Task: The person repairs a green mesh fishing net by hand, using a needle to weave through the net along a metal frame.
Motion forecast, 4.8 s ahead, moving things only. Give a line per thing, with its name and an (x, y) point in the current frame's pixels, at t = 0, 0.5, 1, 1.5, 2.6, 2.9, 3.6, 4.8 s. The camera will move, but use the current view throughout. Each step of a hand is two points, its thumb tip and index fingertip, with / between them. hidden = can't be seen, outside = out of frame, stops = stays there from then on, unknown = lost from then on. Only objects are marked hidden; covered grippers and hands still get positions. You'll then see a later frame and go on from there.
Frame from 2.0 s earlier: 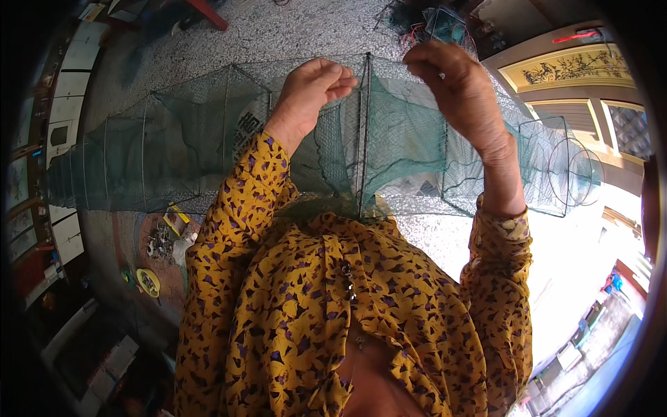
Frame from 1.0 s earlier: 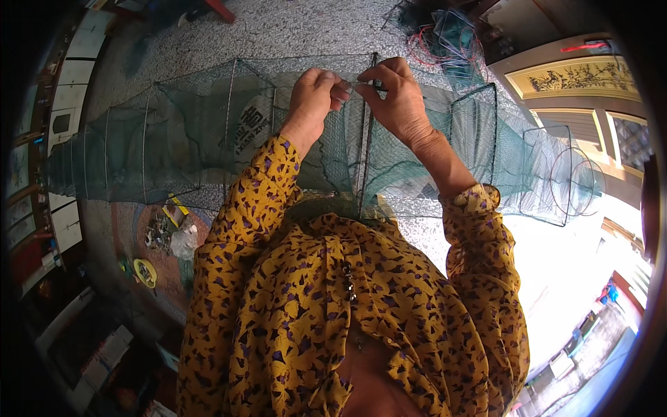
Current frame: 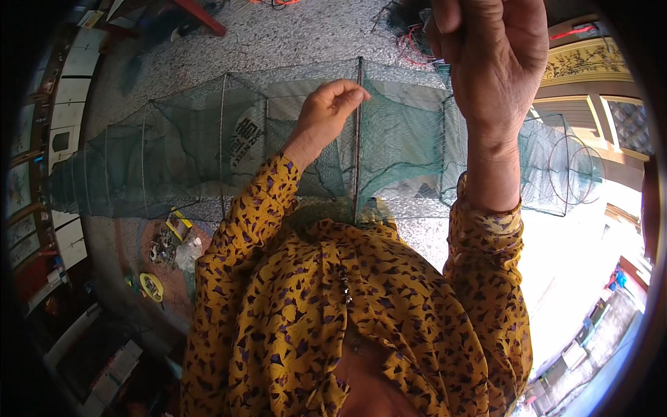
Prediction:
green mesh fishing net with metal frame: (346, 144) (343, 145) (344, 144) (342, 145) (340, 144) (339, 145) (342, 152) (349, 158)
netting needle with thread: (427, 19) (377, 79) (377, 83) (339, 86) (423, 44) (448, 35) (483, 82) (358, 75)
left hand: (362, 93)/(368, 95) (321, 65)/(330, 70) (339, 77)/(344, 86) (310, 75)/(320, 81) (324, 77)/(332, 81) (338, 68)/(344, 73) (354, 81)/(359, 85) (326, 65)/(331, 69)
right hand: outside (389, 77)/(387, 76) (380, 82)/(377, 82) (348, 83)/(351, 76) (400, 22)/(401, 17) (448, 27)/(452, 30) (485, 74)/(481, 81) (360, 78)/(362, 68)

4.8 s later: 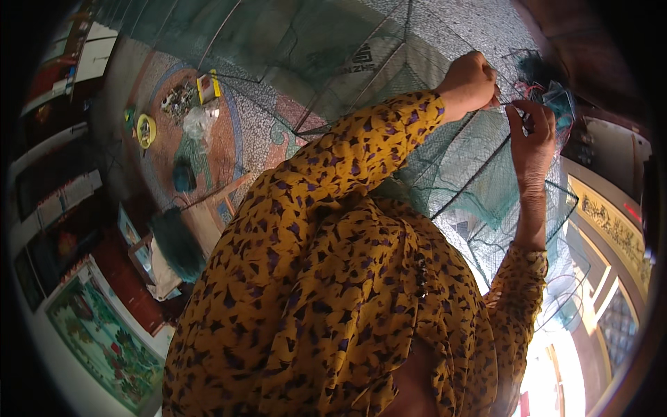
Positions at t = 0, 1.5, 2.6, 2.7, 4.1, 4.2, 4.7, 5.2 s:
green mesh fishing net with metal frame: (448, 156) (459, 145) (465, 148) (465, 150) (455, 143) (453, 139) (454, 140) (456, 144)
netting needle with thread: (511, 105) hidden (529, 121) (527, 122) (642, 226) (625, 199) (527, 113) (523, 110)
left hand: (495, 72)/(494, 79) (519, 82)/(519, 90) (515, 90)/(512, 98) (509, 82)/(509, 91) (513, 96)/(510, 99) (506, 69)/(507, 78) (506, 62)/(507, 71) (507, 79)/(505, 87)

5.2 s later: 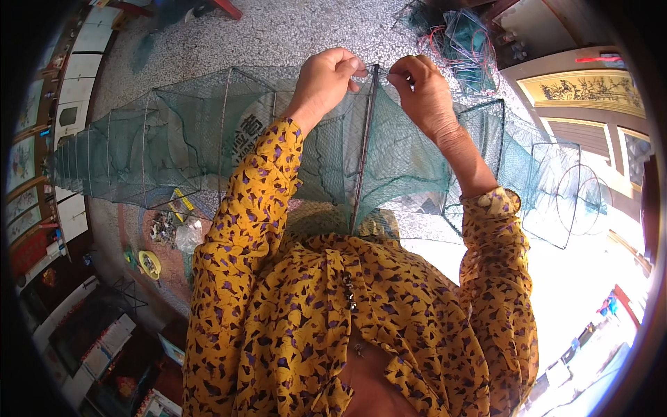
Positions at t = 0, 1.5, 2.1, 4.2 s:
netting needle with thread: (392, 73) (534, 26) (378, 70) hidden
left hand: (356, 61)/(361, 68) (373, 72)/(378, 72) (326, 60)/(333, 65) (399, 49)/(395, 49)

